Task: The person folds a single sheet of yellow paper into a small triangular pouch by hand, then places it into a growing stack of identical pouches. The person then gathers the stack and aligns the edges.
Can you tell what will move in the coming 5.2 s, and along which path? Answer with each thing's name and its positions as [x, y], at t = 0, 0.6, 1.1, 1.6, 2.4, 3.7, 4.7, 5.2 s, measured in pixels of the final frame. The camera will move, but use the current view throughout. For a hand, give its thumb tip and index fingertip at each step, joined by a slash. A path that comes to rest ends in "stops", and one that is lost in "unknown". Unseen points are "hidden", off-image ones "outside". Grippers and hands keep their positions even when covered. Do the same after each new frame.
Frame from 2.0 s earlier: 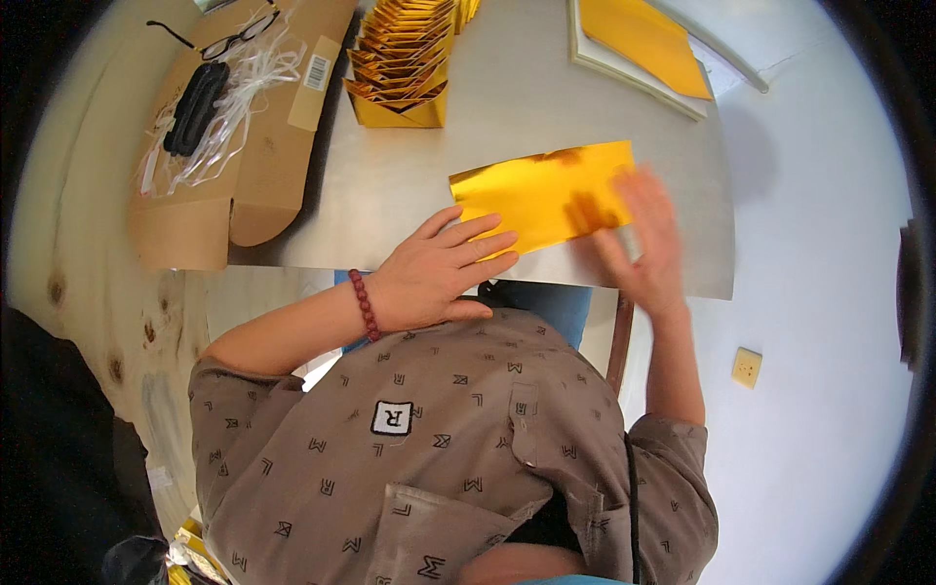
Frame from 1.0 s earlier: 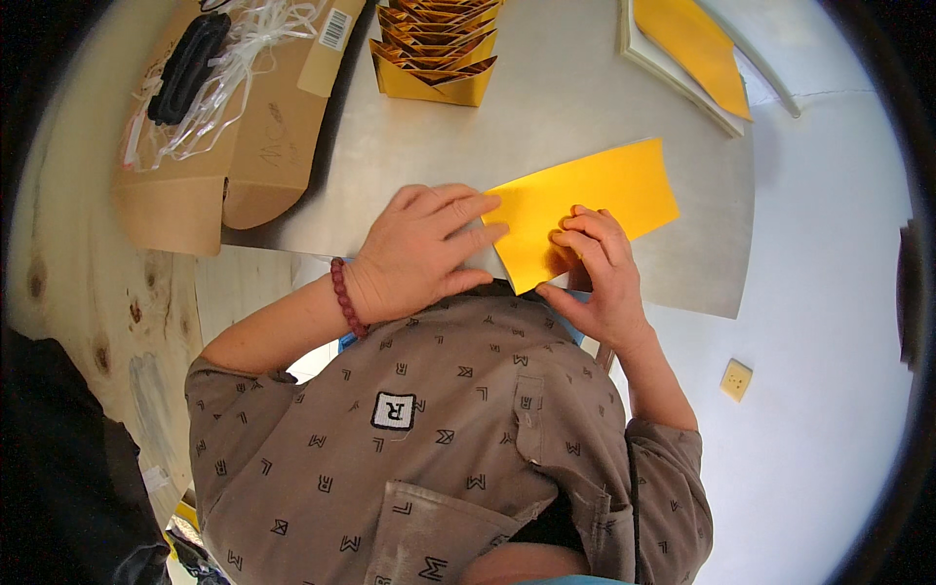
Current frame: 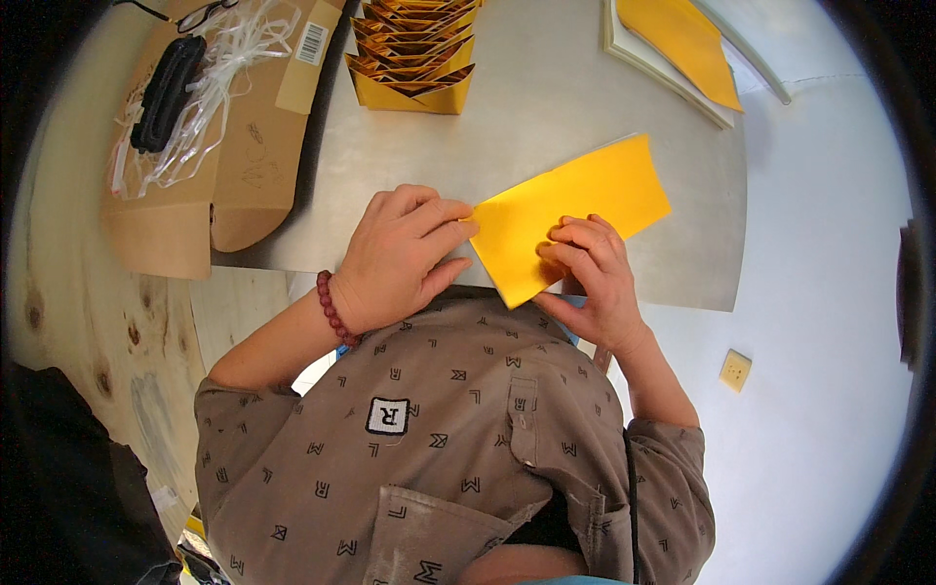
gold foil paper sheet: [569, 209] [587, 196] [584, 199] [577, 201] [577, 198] [585, 198] stops
left hand: [456, 261]/[470, 228] [456, 250]/[483, 203] [491, 285]/[522, 256] [485, 308]/[514, 256] [482, 306]/[507, 253] [468, 298]/[490, 241] [488, 287]/[498, 230] [487, 282]/[500, 224]
right hand: [542, 288]/[547, 251] [574, 228]/[579, 225] [569, 228]/[577, 223] [573, 226]/[579, 207] [575, 228]/[582, 211] [569, 223]/[569, 209] [563, 240]/[574, 207] [519, 303]/[543, 236]

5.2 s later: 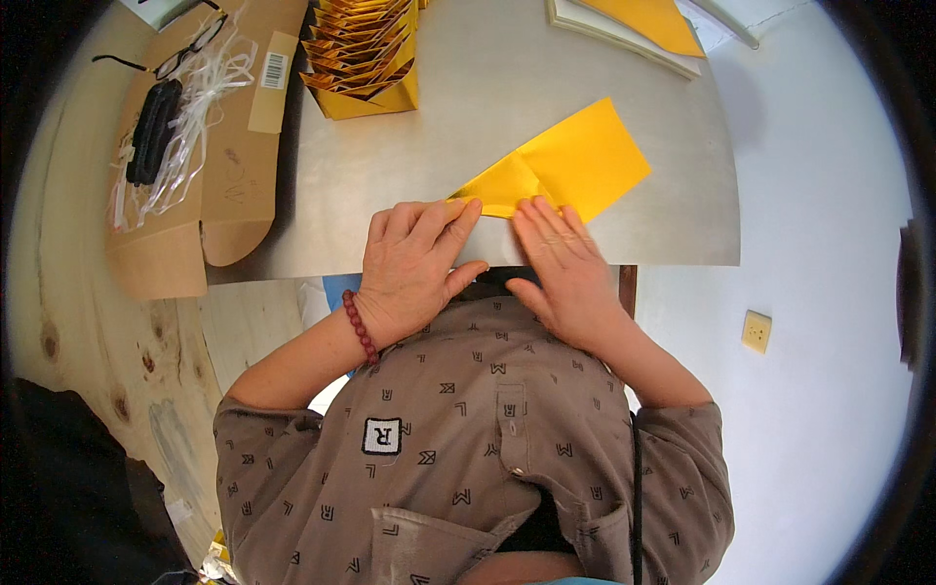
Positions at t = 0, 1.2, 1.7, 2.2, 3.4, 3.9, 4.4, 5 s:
gold foil paper sheet: [559, 168] [560, 167] [537, 149] [558, 196] [562, 188] [553, 190] [569, 177] [563, 178]
left hand: [473, 268]/[475, 208] [456, 273]/[467, 215] [586, 297]/[610, 258] [568, 180]/[581, 167] [488, 244]/[510, 195] [489, 269]/[499, 218] [500, 203]/[493, 191] [499, 277]/[529, 235]
right hand: [510, 285]/[520, 213] [547, 274]/[549, 222] [611, 191]/[596, 163] [586, 194]/[582, 166] [535, 259]/[554, 191] [540, 265]/[549, 199] [561, 220]/[569, 213] [564, 213]/[577, 210]

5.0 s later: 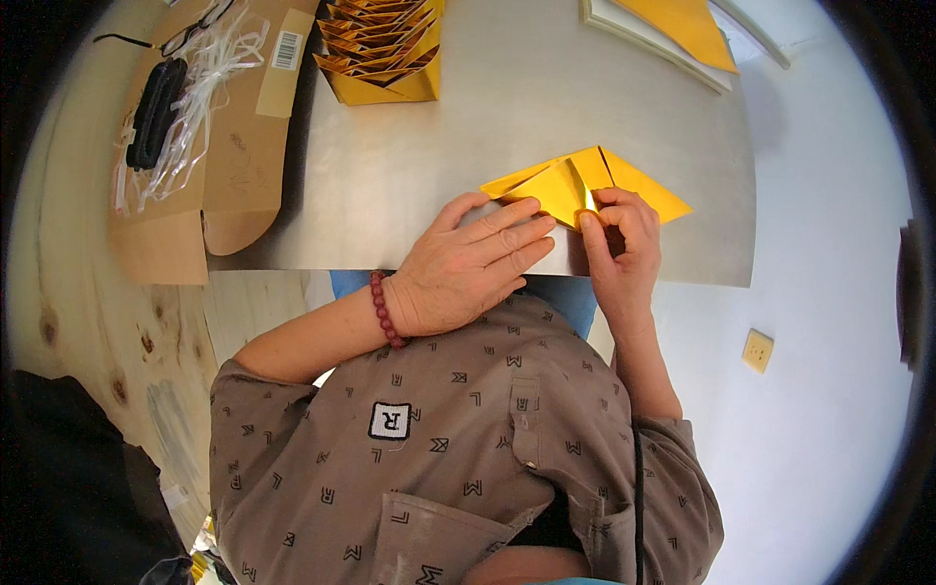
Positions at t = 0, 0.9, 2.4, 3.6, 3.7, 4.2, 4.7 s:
gold foil paper sheet: [585, 184] [585, 183] [587, 187] [592, 192] [591, 192] [590, 192] [581, 232]
left hand: [510, 280]/[546, 241] [517, 292]/[545, 216] [512, 284]/[526, 203] [501, 268]/[524, 207] [502, 267]/[526, 206] [511, 263]/[530, 206] [507, 269]/[522, 257]
right hand: [582, 220]/[596, 218] [590, 215]/[605, 219] [582, 212]/[611, 174] [598, 222]/[627, 173] [600, 223]/[624, 176] [629, 228]/[649, 183] [621, 263]/[620, 248]

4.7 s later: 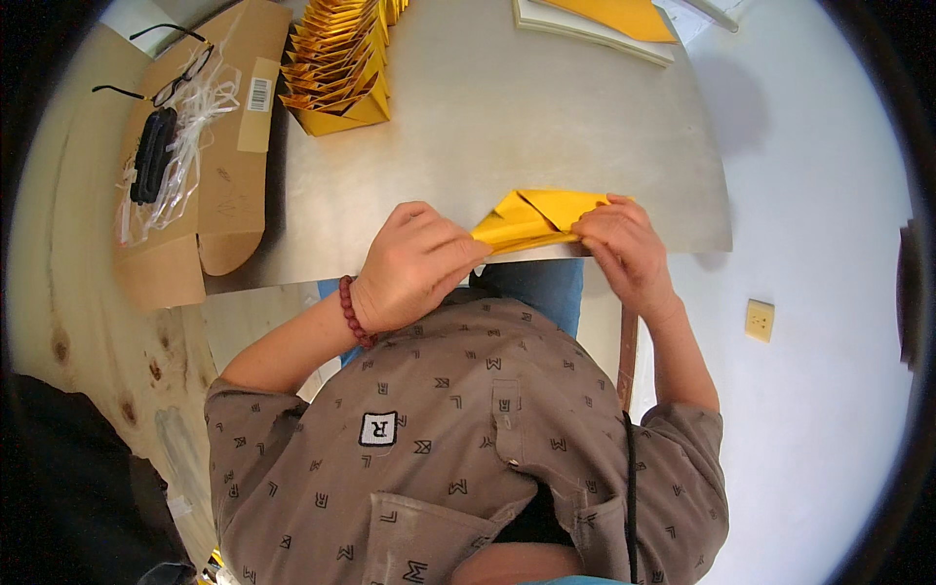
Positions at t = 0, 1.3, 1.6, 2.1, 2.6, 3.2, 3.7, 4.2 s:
gold foil paper sheet: [537, 218] [547, 191] [549, 190] [541, 201] [533, 197] [532, 198] [544, 189] [529, 170]
left hand: [471, 263]/[481, 248] [544, 232]/[528, 153] [543, 232]/[529, 152] [551, 231]/[535, 151] [471, 249]/[476, 193] [470, 238]/[479, 205] [474, 238]/[485, 205] [502, 249]/[508, 209]
right hand: [585, 243]/[580, 228] [592, 204]/[636, 146] [628, 186]/[669, 150] [557, 182]/[550, 154] [559, 182]/[554, 152] [562, 186]/[554, 154] [588, 219]/[578, 202] [547, 140]/[558, 115]

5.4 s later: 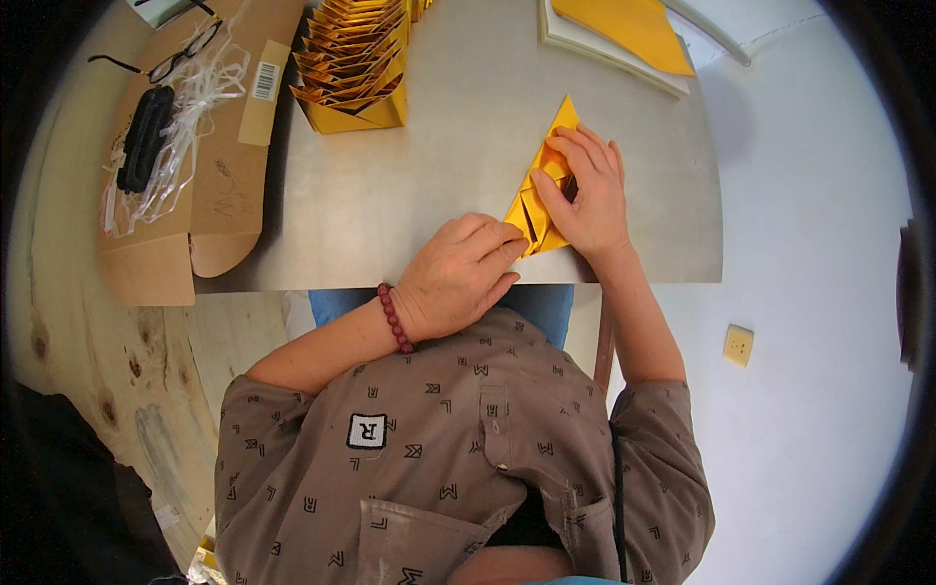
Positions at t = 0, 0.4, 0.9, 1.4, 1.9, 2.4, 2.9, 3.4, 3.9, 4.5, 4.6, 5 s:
gold foil paper sheet: [537, 187] [534, 190] [528, 201] [541, 186] [537, 190] [541, 187] [532, 214] [537, 207] [538, 195] [535, 230] [538, 229] [541, 194]
right hand: [538, 175]/[553, 143] [535, 174]/[552, 143] [535, 176]/[549, 141] [599, 145]/[603, 121] [553, 201]/[559, 153] [528, 290]/[531, 232] [535, 288]/[539, 258] [536, 275]/[545, 266] [544, 248]/[560, 254] [532, 295]/[522, 288] [533, 294]/[522, 287] [556, 280]/[555, 260]

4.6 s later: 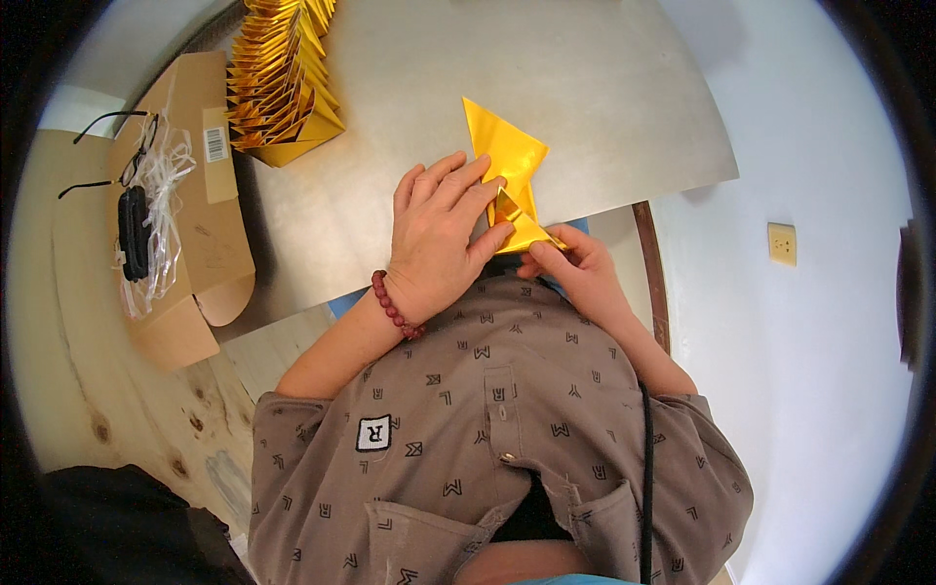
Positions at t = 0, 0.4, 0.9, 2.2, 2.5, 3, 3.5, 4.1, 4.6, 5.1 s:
gold foil paper sheet: [513, 178] [494, 143] [486, 134] [482, 129] [486, 130] [495, 125] [485, 130] [481, 126] [486, 127] [494, 117]
left hand: [502, 223]/[493, 174] [502, 192]/[506, 183] [481, 174]/[496, 181] [479, 162]/[492, 170] [483, 165]/[494, 170] [492, 160]/[504, 170] [482, 157]/[491, 177] [476, 153]/[493, 160] [476, 144]/[492, 155] [489, 144]/[499, 162]
right hand: [531, 246]/[522, 242] [542, 225]/[536, 204] [536, 197]/[533, 195] [548, 178]/[537, 176] [553, 177]/[542, 176] [559, 176]/[550, 173] [552, 178]/[542, 177] [574, 162]/[549, 169] [558, 173]/[542, 173] [537, 183]/[529, 171]

